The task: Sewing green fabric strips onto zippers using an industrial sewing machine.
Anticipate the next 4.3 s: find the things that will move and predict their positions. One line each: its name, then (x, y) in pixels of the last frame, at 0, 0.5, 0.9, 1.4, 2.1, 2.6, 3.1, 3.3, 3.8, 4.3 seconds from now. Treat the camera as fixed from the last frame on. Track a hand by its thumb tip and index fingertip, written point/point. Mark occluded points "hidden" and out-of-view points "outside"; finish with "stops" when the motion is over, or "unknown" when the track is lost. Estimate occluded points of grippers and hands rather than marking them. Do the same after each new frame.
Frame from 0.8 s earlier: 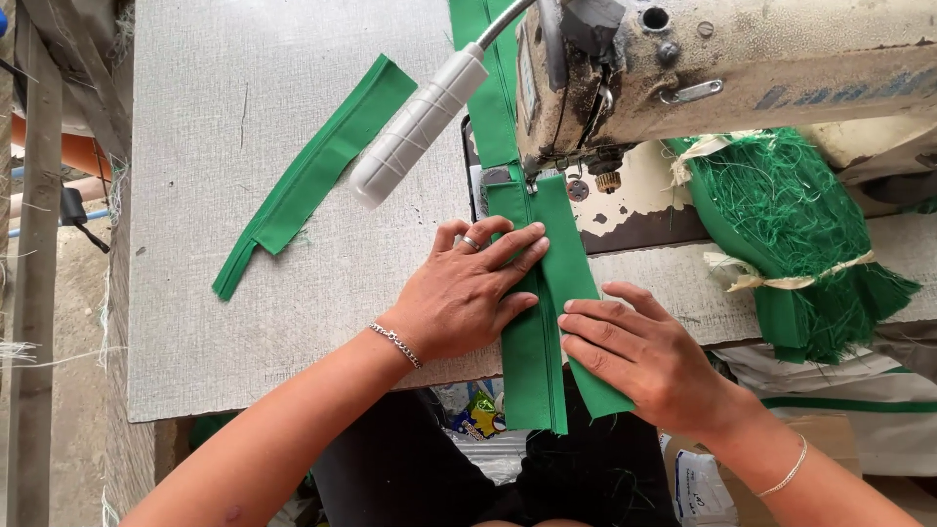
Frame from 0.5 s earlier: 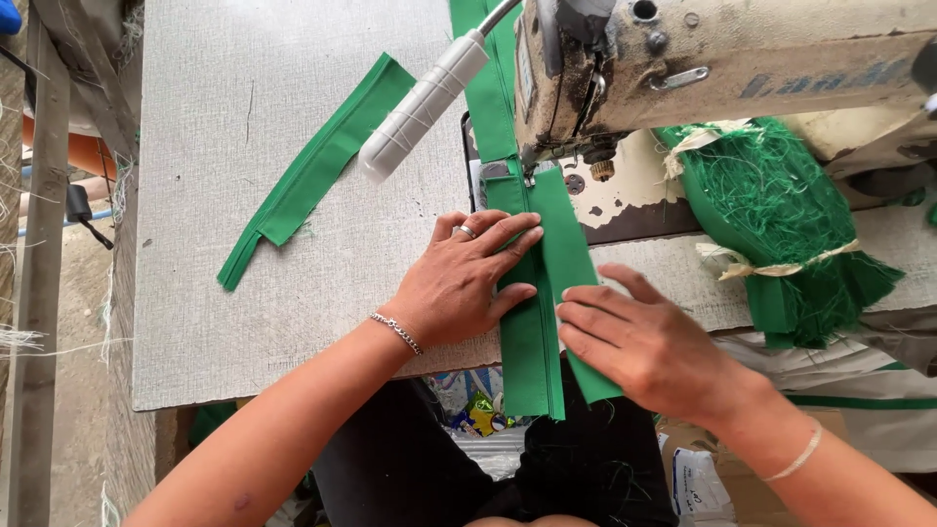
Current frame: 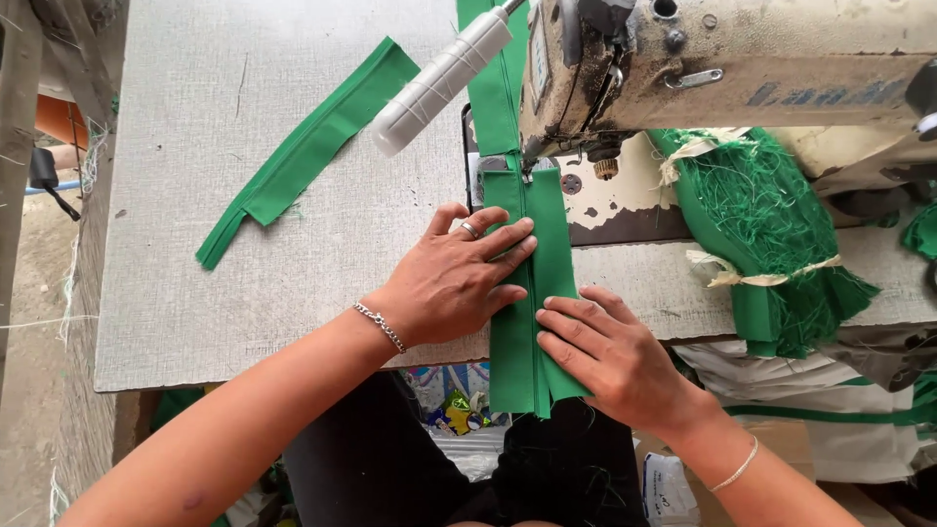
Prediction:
green zipper with attached fabric strip: (515, 293) (522, 230) (512, 188) (505, 186) (498, 165) (492, 151) (478, 75) (474, 69) (461, 48) (454, 29)
plain green fabric strip: (556, 278) (554, 245) (548, 193) (549, 183) (548, 175) (547, 172) (517, 56) (516, 57) (534, 61) (534, 41)
left hand: (526, 290)/(529, 243) (524, 267)/(532, 221) (524, 261)/(525, 227) (523, 283)/(524, 253) (521, 271)/(519, 244) (519, 279)/(519, 255) (502, 217)/(519, 176) (505, 207)/(512, 172) (503, 196)/(503, 141) (376, 93)/(376, 78)
right hand: (556, 361)/(537, 339) (552, 314)/(541, 281) (546, 253)/(536, 240) (549, 266)/(536, 254) (543, 243)/(535, 241) (557, 262)/(537, 255) (564, 203)/(537, 182) (574, 188)/(550, 168) (509, 43)/(495, 14) outside

